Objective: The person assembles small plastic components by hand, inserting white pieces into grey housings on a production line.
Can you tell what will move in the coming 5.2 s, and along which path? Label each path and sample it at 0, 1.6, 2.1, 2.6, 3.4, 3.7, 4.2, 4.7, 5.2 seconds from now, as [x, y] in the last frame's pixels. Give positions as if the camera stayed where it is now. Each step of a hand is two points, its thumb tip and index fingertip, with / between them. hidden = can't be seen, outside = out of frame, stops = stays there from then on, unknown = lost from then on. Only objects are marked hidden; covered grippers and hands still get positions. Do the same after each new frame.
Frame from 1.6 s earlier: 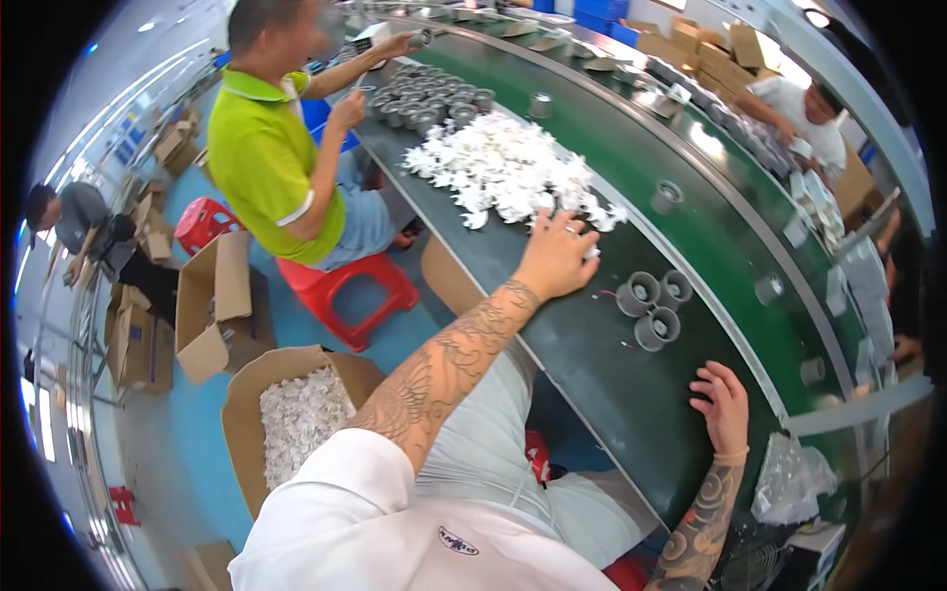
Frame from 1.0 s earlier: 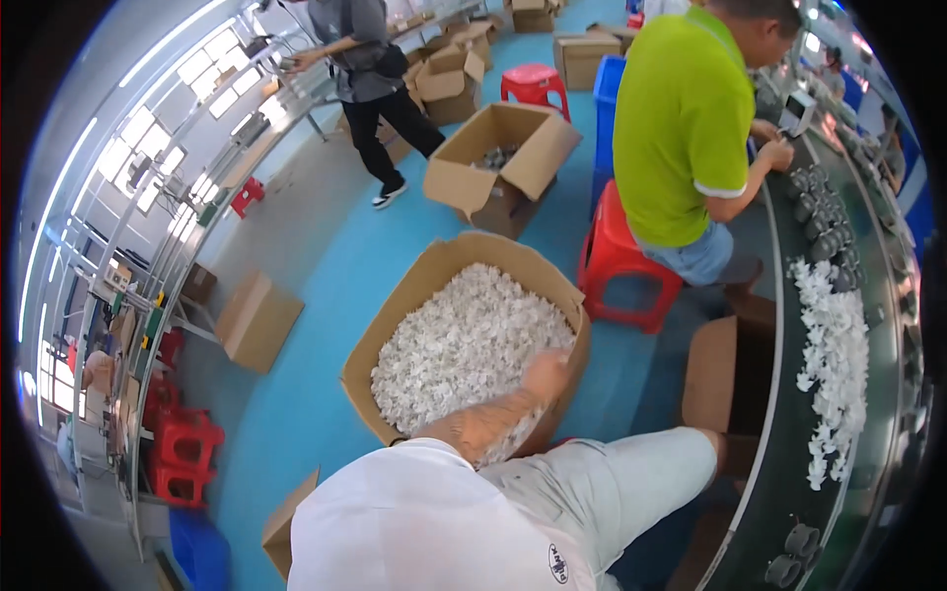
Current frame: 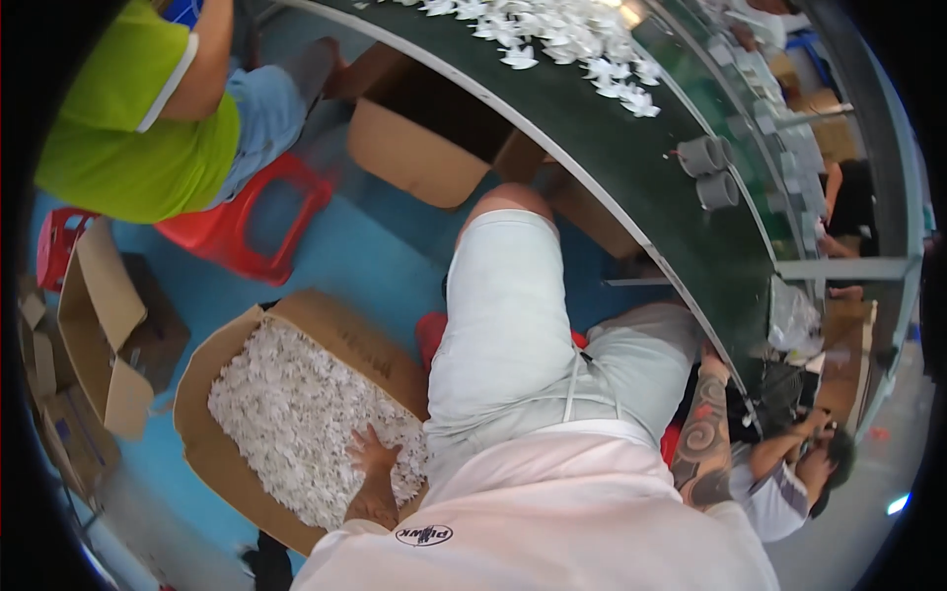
handful of white plastic fan blades: hidden hidden [366, 409] [322, 410] [640, 82] hidden hidden hidden hidden
left hand: [403, 444]/[369, 424] [383, 420]/[369, 395] [379, 425]/[357, 404] [316, 402]/[302, 388] [626, 95]/[641, 56] [625, 113]/[661, 70] [429, 116]/[419, 100] [371, 428]/[338, 417] [373, 426]/[343, 410]
right hand: [711, 341]/[707, 331] [713, 320]/[724, 316] [735, 347]/[733, 329] [706, 334]/[701, 316] [650, 356]/[643, 344] [660, 358]/[653, 343] [679, 338]/[668, 325] [686, 315]/[673, 301] [627, 310]/[612, 301]

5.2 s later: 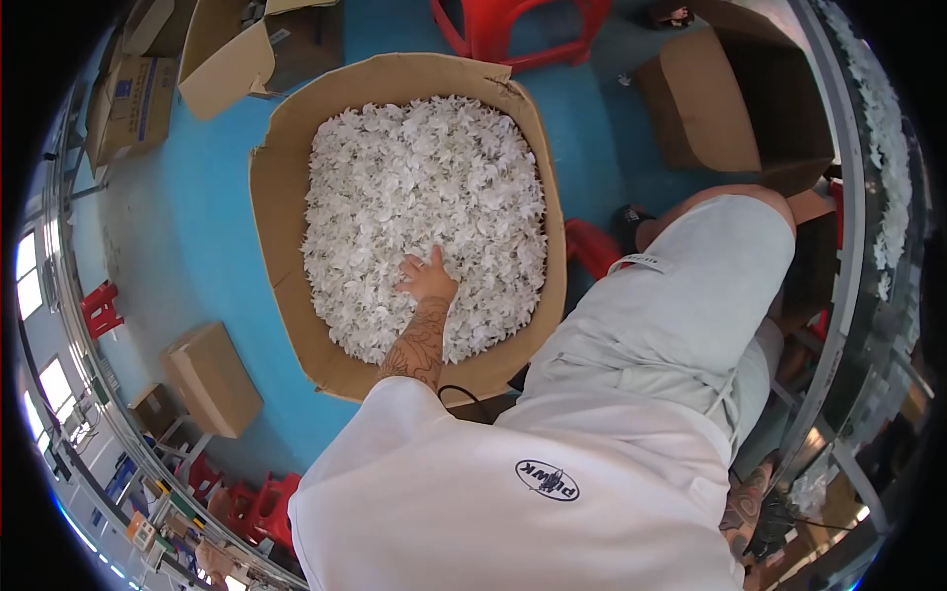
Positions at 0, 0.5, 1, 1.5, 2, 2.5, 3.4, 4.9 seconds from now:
handful of white plastic fan blades: hidden [448, 264] [433, 265] [430, 271] [436, 271] [437, 267] [434, 170] hidden
grey cylindrical housing: [900, 377] [900, 377] [900, 377] [900, 377] [900, 377] [900, 377] [900, 377] [912, 232]
left hand: [450, 283]/[432, 248] [463, 289]/[452, 252] [440, 288]/[428, 255] [402, 310]/[404, 276] [432, 292]/[432, 263] [437, 287]/[437, 261] [455, 184]/[438, 162] [886, 254]/[907, 252]
right hand: [733, 355]/[727, 338] [747, 370]/[747, 352] [761, 473]/[772, 462] [764, 474]/[775, 459] [762, 474]/[774, 460] [762, 473]/[773, 459] [742, 434]/[741, 430] [907, 222]/[911, 229]

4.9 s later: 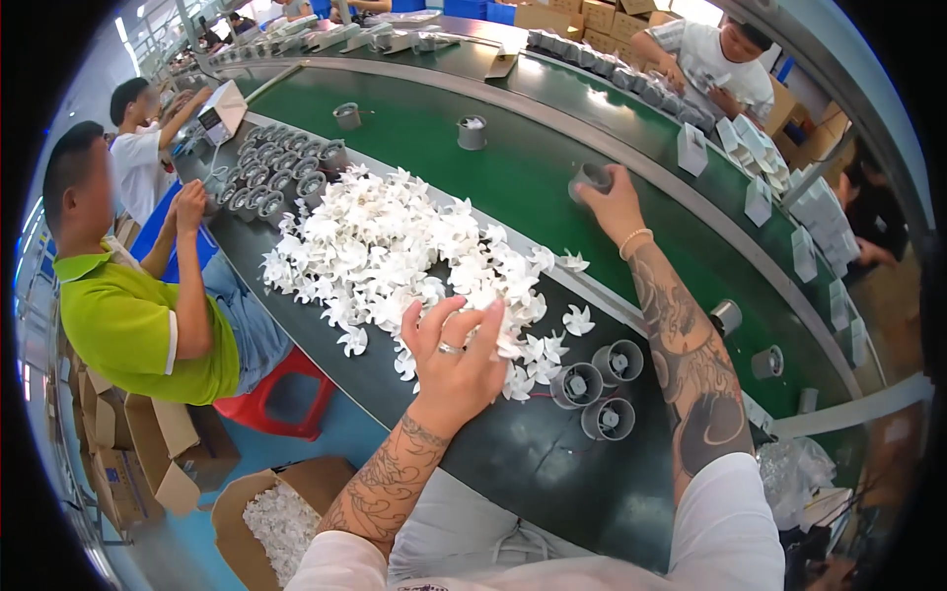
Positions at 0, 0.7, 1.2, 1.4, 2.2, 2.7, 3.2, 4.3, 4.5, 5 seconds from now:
grey cylindrical housing: [590, 183] [650, 290] [660, 405] [656, 412] stops
grey cylindrical housing: [725, 316] [725, 316] [725, 316] [725, 316] [670, 279] [701, 343] [741, 338] outside outside [554, 573]
white plastic fan blade: hidden hidden [461, 373] [461, 384] [460, 368] [480, 381] [473, 390] [610, 528] [590, 538] [623, 462]
left hand: [494, 348]/[499, 308] [491, 333]/[494, 326] [480, 396]/[469, 379] [479, 399]/[474, 395] [464, 395]/[458, 374] [487, 406]/[487, 399] [479, 408]/[479, 396] [601, 563]/[598, 558] [584, 565]/[558, 549] [532, 564]/[552, 549]
right hand: [578, 187]/[603, 169] [660, 291]/[651, 274] [653, 429]/[663, 384] [637, 433]/[661, 390] [652, 258]/[671, 256] [710, 309]/[711, 283] [748, 311]/[763, 316] [651, 532]/[621, 513] [627, 546]/[609, 525] [565, 542]/[549, 532]

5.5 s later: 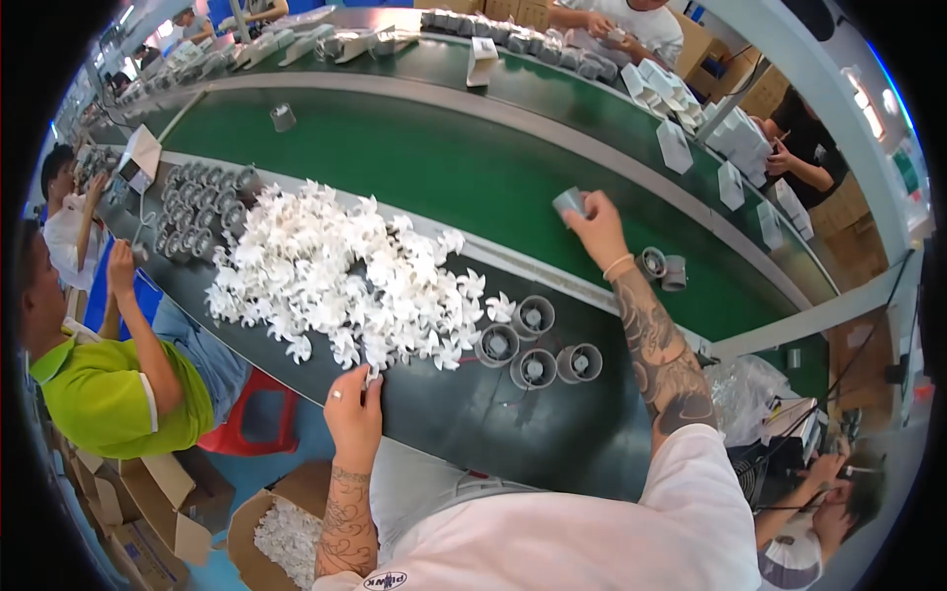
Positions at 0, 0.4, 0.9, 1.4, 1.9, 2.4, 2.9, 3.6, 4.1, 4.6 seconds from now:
grey cylindrical housing: [570, 204] [552, 229] stops
grey cylindrical housing: [651, 263] [651, 263] [632, 293] [606, 525] [584, 548] [555, 496] [670, 255] [648, 297] stops
grey cylindrical housing: [673, 272] [673, 272] [673, 272] [673, 272] [673, 272] [673, 272] [673, 272] [593, 238] [541, 508] [529, 539]
white plastic fan blade: [561, 307] [557, 222] stops
white plastic fan blade: [371, 375] [352, 377] [494, 456] [595, 531] [581, 539] [560, 496] hidden hidden [638, 331] [638, 331]
white plastic fan blade: hidden hidden hidden hidden hidden hidden [371, 362] [373, 367] [555, 475] [541, 514]
left hand: [374, 380]/[368, 368] [349, 381]/[346, 372] [484, 449]/[485, 434] [578, 525]/[587, 520] [574, 533]/[566, 532] [528, 498]/[516, 492] [383, 365]/[363, 349] [374, 372]/[367, 364] [530, 478]/[538, 471] [525, 516]/[521, 513]
right hand: [566, 212]/[583, 212] [597, 243]/[612, 225] [654, 269]/[638, 257] [644, 468]/[578, 477] [609, 498]/[561, 493] [576, 462]/[558, 439] [672, 238]/[680, 220] [585, 228]/[602, 203] [576, 439]/[530, 429] [569, 479]/[518, 444]

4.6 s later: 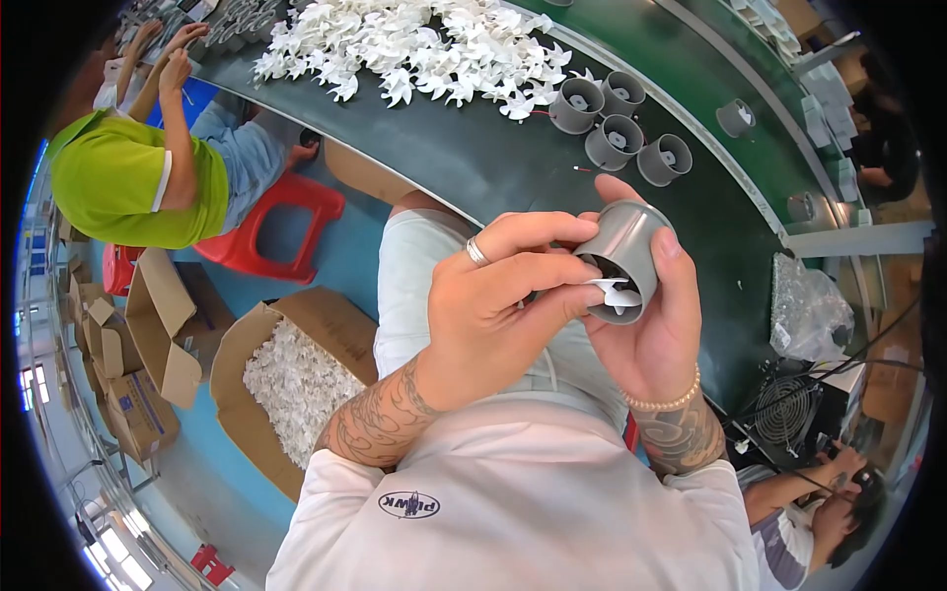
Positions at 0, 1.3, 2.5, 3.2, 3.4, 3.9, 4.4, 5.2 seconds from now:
grey cylindrical housing: [621, 260] [627, 269] [617, 269] [629, 282] [628, 272] [769, 147] stops
grey cylindrical housing: [802, 207] [802, 207] [802, 207] [802, 207] [802, 207] [780, 154] [754, 107] [617, 288]
white plastic fan blade: hidden hidden hidden hidden hidden [513, 109] [523, 119] [612, 312]
left hand: [586, 296]/[587, 276] [591, 300]/[553, 286] [588, 313]/[572, 285] [601, 309]/[540, 285] [596, 299]/[571, 269] [520, 155]/[514, 130] [516, 135]/[511, 127] [583, 315]/[604, 301]
right hand: [672, 225]/[599, 183] [666, 239]/[611, 209] [650, 211]/[580, 203] [663, 235]/[597, 217] [660, 224]/[599, 215] [765, 168]/[790, 165] [737, 99]/[745, 98] [655, 234]/[591, 236]

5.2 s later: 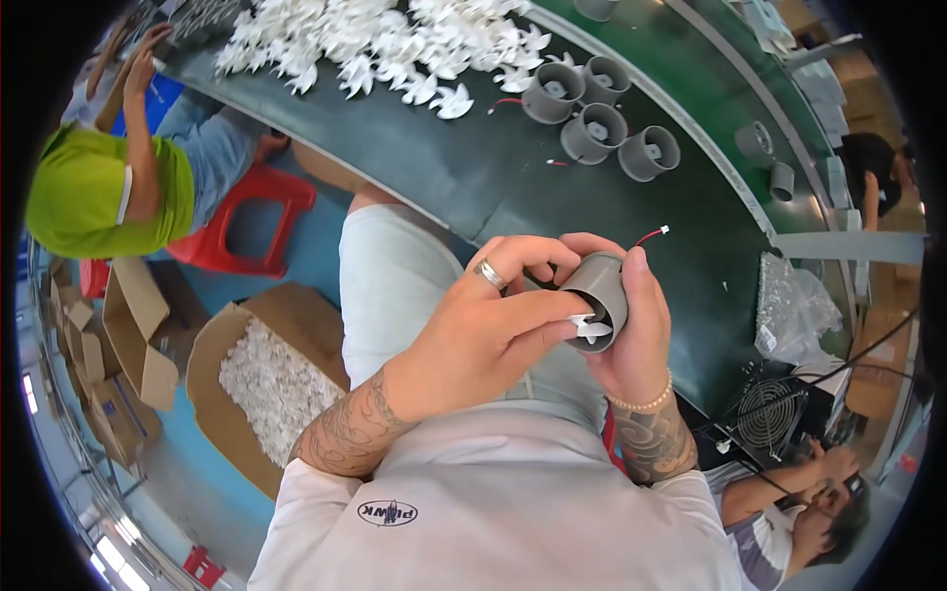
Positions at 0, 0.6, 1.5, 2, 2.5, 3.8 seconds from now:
grey cylindrical housing: [755, 140] [755, 140] [755, 140] hidden hidden [696, 59]
grey cylindrical housing: [595, 300] [555, 319] [681, 71] hidden hidden [632, 20]
white plastic fan blade: [587, 328] [558, 340] hidden hidden hidden hidden
white plastic fan blade: [451, 102] [451, 102] [455, 101] [480, 109] hidden [512, 143]
left hand: [556, 328]/[580, 315] [540, 344]/[527, 331] [476, 124]/[464, 95] [501, 125]/[504, 118] [610, 230]/[605, 217] [494, 162]/[488, 149]
right hand: [639, 242]/[567, 240] [605, 264]/[547, 261] [666, 72]/[695, 54] [754, 102]/[763, 92] [647, 196]/[623, 210] [687, 64]/[707, 45]

